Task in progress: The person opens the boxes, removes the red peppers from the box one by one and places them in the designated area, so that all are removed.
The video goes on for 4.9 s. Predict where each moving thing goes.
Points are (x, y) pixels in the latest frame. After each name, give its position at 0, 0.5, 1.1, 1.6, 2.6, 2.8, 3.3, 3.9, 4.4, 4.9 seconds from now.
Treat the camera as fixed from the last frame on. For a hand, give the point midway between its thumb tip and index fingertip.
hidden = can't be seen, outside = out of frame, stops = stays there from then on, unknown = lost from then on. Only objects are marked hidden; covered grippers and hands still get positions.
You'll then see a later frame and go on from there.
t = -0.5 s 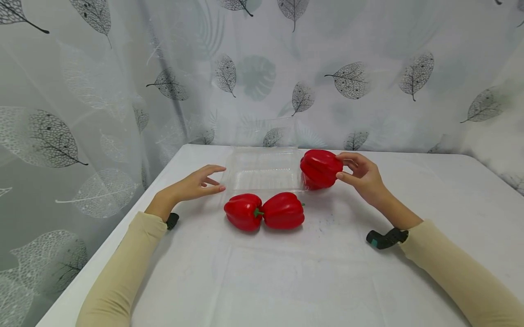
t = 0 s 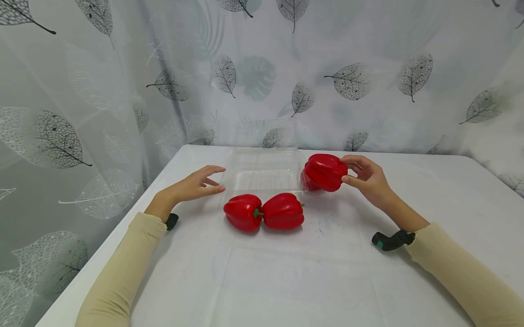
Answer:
red bell pepper: (326, 172) (330, 177) (332, 180) (332, 184) (331, 190) (329, 192) (327, 196) (326, 197) (324, 201) (325, 202)
right hand: (343, 167) (346, 171) (347, 174) (348, 177) (346, 183) (344, 185) stops

